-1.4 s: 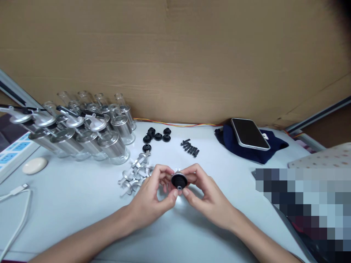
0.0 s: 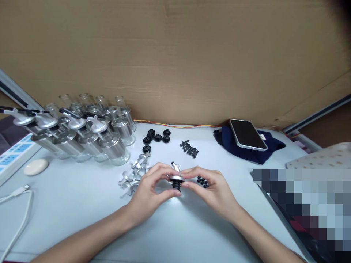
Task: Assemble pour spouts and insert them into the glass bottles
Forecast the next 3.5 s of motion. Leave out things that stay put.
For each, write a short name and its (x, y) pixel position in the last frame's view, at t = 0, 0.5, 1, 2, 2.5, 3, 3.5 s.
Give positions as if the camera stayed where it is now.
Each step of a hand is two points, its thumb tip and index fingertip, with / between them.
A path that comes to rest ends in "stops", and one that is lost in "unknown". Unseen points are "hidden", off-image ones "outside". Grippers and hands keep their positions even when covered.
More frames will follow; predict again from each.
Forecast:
silver pour spout with black stopper: (176, 178) (177, 179) (175, 181) (181, 190) (179, 186) (179, 182) (177, 182)
black spout lever: (196, 154) (197, 155) (198, 155) (186, 175) (188, 176) (183, 171) (183, 173)
left hand: (180, 191)/(180, 177) (178, 190)/(182, 179) (179, 191)/(177, 182) (182, 203)/(180, 173) (182, 198)/(182, 171) (181, 194)/(180, 167) (181, 193)/(176, 167)
right hand: (181, 183)/(181, 182) (196, 162)/(191, 160) (203, 159)/(199, 160) (187, 167)/(186, 174) (186, 170)/(185, 175) (186, 176)/(179, 170) (181, 191)/(175, 172)

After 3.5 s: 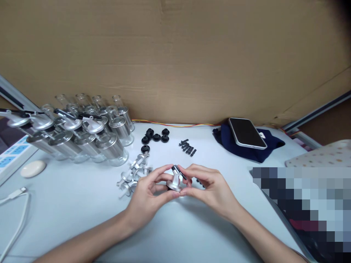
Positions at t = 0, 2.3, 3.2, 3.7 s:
silver pour spout with black stopper: (175, 182) (177, 178) (180, 172) (179, 173)
black spout lever: (181, 173) (176, 169) (178, 164) (178, 164)
left hand: (180, 193)/(175, 167) (120, 113)/(115, 117) unknown
right hand: (179, 192)/(173, 172) (182, 181)/(174, 180) (184, 176)/(177, 173) (184, 177)/(176, 173)

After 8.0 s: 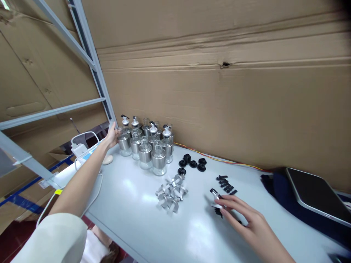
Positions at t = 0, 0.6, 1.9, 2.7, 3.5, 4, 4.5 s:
silver pour spout with black stopper: (217, 204) (217, 205) (227, 197) (271, 201) (250, 211) (246, 222) (245, 223)
black spout lever: (215, 194) (215, 194) (225, 187) (284, 187) (259, 201) (256, 213) (254, 217)
glass bottle with steel sleeve: (159, 159) (159, 159) hidden (222, 224) (225, 228) (223, 234) (224, 235)
right hand: (221, 209)/(214, 205) (221, 210)/(213, 206) (233, 203)/(222, 197) (267, 220)/(278, 200) (252, 228)/(252, 212) (256, 242)/(256, 221) (252, 241)/(252, 224)

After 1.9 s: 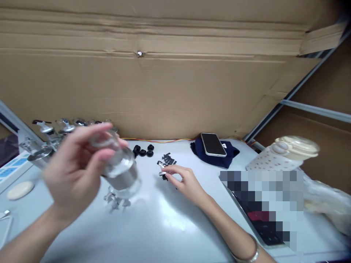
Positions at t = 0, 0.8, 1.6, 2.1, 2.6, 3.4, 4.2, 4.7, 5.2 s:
silver pour spout with black stopper: (163, 172) (177, 161) (163, 176) (164, 185) (162, 186) (166, 184) (143, 173) (32, 180) (9, 177)
black spout lever: (161, 164) (183, 149) (170, 166) (171, 176) (169, 180) (175, 176) (159, 162) outside outside
glass bottle with steel sleeve: hidden (162, 195) (162, 196) (163, 201) (164, 202) (164, 197) (150, 187) (59, 201) (41, 198)
right hand: (167, 174)/(160, 173) (178, 177)/(179, 160) (168, 188)/(162, 177) (176, 196)/(162, 183) (172, 197)/(161, 187) (169, 194)/(168, 190) (148, 184)/(135, 179) (25, 197)/(18, 190) outside/(11, 186)

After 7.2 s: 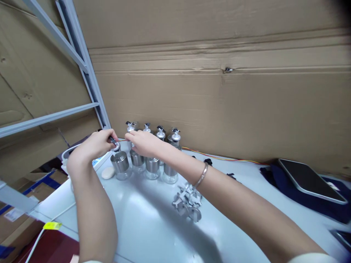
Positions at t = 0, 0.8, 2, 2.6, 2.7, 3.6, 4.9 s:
silver pour spout with black stopper: (115, 146) (138, 137) stops
black spout lever: (112, 140) hidden (130, 131) stops
glass bottle with steel sleeve: (121, 163) (129, 154) stops
silver pour spout: hidden hidden (245, 217) (248, 230) (248, 229) (246, 220) (248, 223)
small black spout cap: hidden hidden hidden hidden hidden (284, 230) (251, 217)
left hand: (114, 146)/(116, 143) (148, 136)/(149, 129) (242, 215)/(238, 215) (249, 228)/(239, 219) (249, 225)/(237, 219) (243, 207)/(240, 220) (256, 217)/(242, 221)
right hand: (136, 145)/(128, 141) outside (260, 261)/(265, 252) (262, 247)/(256, 234) (260, 243)/(256, 235) (292, 239)/(287, 235) (260, 224)/(260, 225)

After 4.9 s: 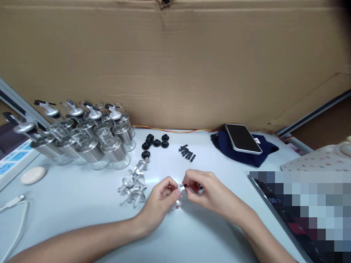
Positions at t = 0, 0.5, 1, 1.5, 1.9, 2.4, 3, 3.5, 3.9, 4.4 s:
silver pour spout: (179, 194) (177, 194) (177, 196) (177, 197) (176, 196) (180, 193) (182, 175) (188, 165) (190, 169) (188, 177)
small black spout cap: (185, 186) (183, 184) (185, 186) (183, 187) (181, 183) (185, 184) (193, 170) hidden hidden hidden
black ribbed stopper: (145, 155) (145, 155) (145, 155) (145, 155) (145, 155) (145, 155) (147, 153) (166, 158) (176, 168) (179, 176)
left hand: (184, 189)/(176, 193) (182, 185)/(174, 192) (181, 186)/(177, 194) (180, 187)/(174, 195) (179, 184)/(174, 193) (185, 186)/(183, 194) (147, 152)/(146, 153) (158, 158)/(164, 157) (165, 169)/(171, 169) (174, 181)/(175, 175)
right hand: (192, 190)/(190, 193) (184, 184)/(181, 189) (186, 185)/(182, 188) (182, 184)/(182, 188) (182, 185)/(179, 190) (182, 186)/(179, 187) (189, 173)/(187, 168) (192, 167)/(198, 167) (196, 171)/(193, 167) (191, 179)/(193, 177)

